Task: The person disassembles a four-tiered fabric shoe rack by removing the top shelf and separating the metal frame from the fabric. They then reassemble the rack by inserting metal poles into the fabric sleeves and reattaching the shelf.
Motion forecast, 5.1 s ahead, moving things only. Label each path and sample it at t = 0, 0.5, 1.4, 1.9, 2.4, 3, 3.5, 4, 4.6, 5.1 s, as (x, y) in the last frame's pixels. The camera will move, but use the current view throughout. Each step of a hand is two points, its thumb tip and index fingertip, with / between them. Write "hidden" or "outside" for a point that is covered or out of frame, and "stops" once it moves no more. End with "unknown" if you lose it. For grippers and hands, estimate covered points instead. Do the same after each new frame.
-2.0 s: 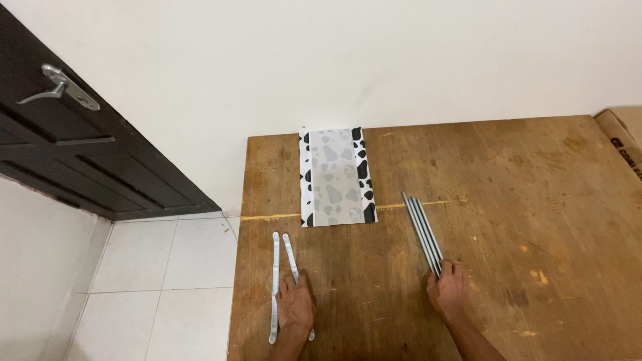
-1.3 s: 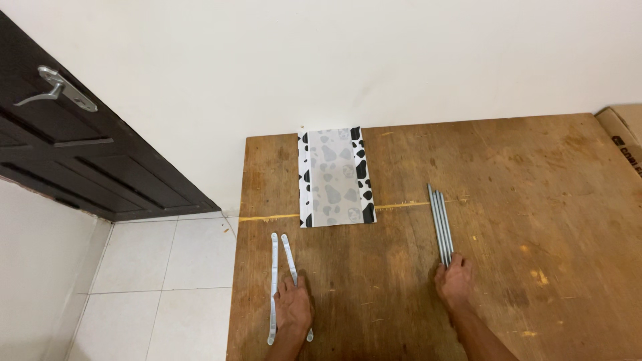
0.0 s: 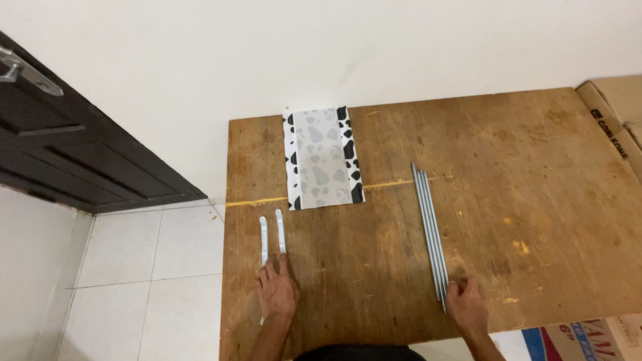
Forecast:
bundle of gray metal poles: (430, 231) (429, 230) (416, 212) (389, 174) (380, 159) (381, 165) (379, 161) stops
right hand: (452, 283)/(465, 279) (462, 289)/(459, 297) (420, 264)/(425, 246) (397, 223)/(401, 208) (387, 203)/(391, 190) (409, 220)/(406, 224) (393, 215)/(391, 220) (389, 214)/(388, 219) (390, 216)/(395, 215) (379, 211)/(390, 197)

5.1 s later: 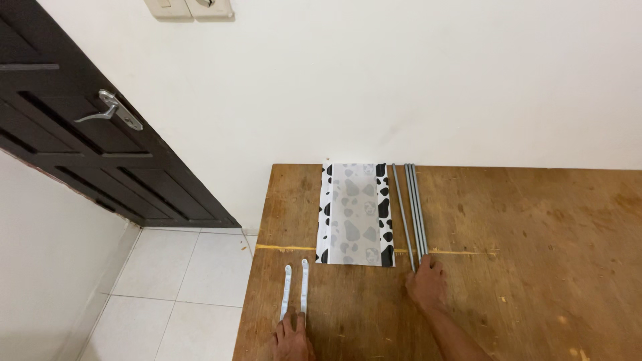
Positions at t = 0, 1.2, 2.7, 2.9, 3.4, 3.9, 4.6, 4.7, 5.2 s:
pair of white plastic connector bars: (294, 313) (287, 319) (466, 356) (472, 343) (481, 332) (471, 294) (441, 306) (441, 305) (437, 299)
left hand: (305, 344)/(299, 314) (297, 337)/(277, 315) (339, 339)/(324, 305) (330, 336)/(313, 307) (329, 337)/(313, 310) stops
right hand: (412, 274)/(425, 261) (421, 311)/(443, 293) outside/(472, 341) (475, 357)/(483, 337) (487, 345)/(489, 326) (478, 302)/(475, 285) (439, 314)/(448, 298) (439, 315)/(449, 301) (435, 313)/(447, 304)

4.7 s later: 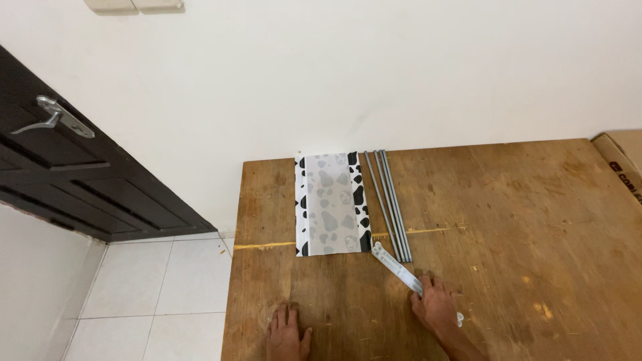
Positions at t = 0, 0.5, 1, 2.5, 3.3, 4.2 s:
pair of white plastic connector bars: (416, 284) (412, 279) (389, 229) (398, 206) (400, 210) (393, 208)
right hand: (415, 294)/(423, 280) (411, 293)/(422, 282) (388, 244)/(395, 238) (393, 220)/(407, 215) (396, 232)/(417, 218) (395, 263)/(397, 246)

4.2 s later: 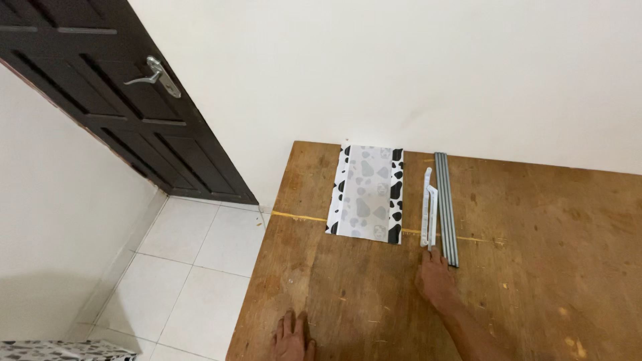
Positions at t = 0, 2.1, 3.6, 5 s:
left hand: (313, 344)/(300, 312) (311, 342)/(297, 317) outside outside
right hand: (421, 268)/(426, 253) (424, 252)/(431, 243) (208, 356)/(209, 326) outside

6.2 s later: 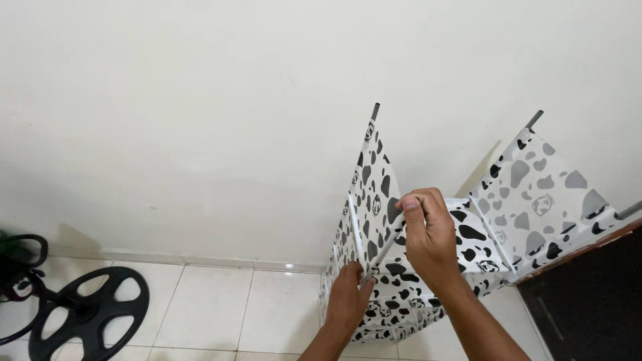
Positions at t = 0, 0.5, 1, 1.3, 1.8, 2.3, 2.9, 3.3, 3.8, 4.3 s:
cow-print fabric panel: (376, 201) (370, 188) (371, 184) (375, 178) (370, 176) (377, 176) (369, 156) (361, 171) (392, 121) (488, 60)
left hand: (372, 280)/(361, 276) (367, 266)/(357, 273) (363, 260)/(354, 269) (363, 259)/(354, 267) (360, 259)/(351, 266) (360, 259)/(352, 267) (362, 249)/(349, 242) (362, 244)/(354, 238) (360, 253)/(347, 247) (359, 262)/(338, 252)
right hand: (410, 198)/(399, 209) (387, 184)/(381, 195) (391, 169)/(385, 182) (393, 176)/(387, 186) (390, 164)/(384, 177) (390, 166)/(385, 176) (400, 154)/(395, 177) (364, 163)/(374, 172) (402, 60)/(410, 76) (580, 8)/(565, 24)

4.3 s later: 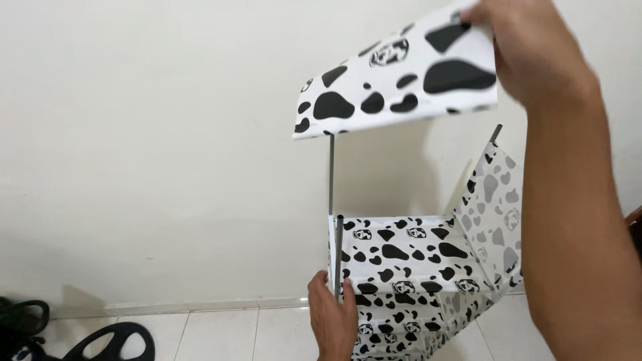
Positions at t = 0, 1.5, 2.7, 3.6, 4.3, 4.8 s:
cow-print fabric panel: (401, 80) (413, 248) (413, 248) (413, 248) hidden hidden
cow-print fabric panel: (495, 216) (530, 218) outside (413, 258) (449, 231) (401, 245)
left hand: (346, 284)/(325, 277) (397, 258)/(377, 236) (379, 248)/(367, 239) (368, 249)/(361, 239) (386, 243)/(381, 235) (365, 268)/(350, 255)
right hand: (472, 19)/(465, 34) (535, 184)/(538, 186) outside (440, 231)/(454, 217) (475, 204)/(464, 205) (439, 229)/(449, 231)

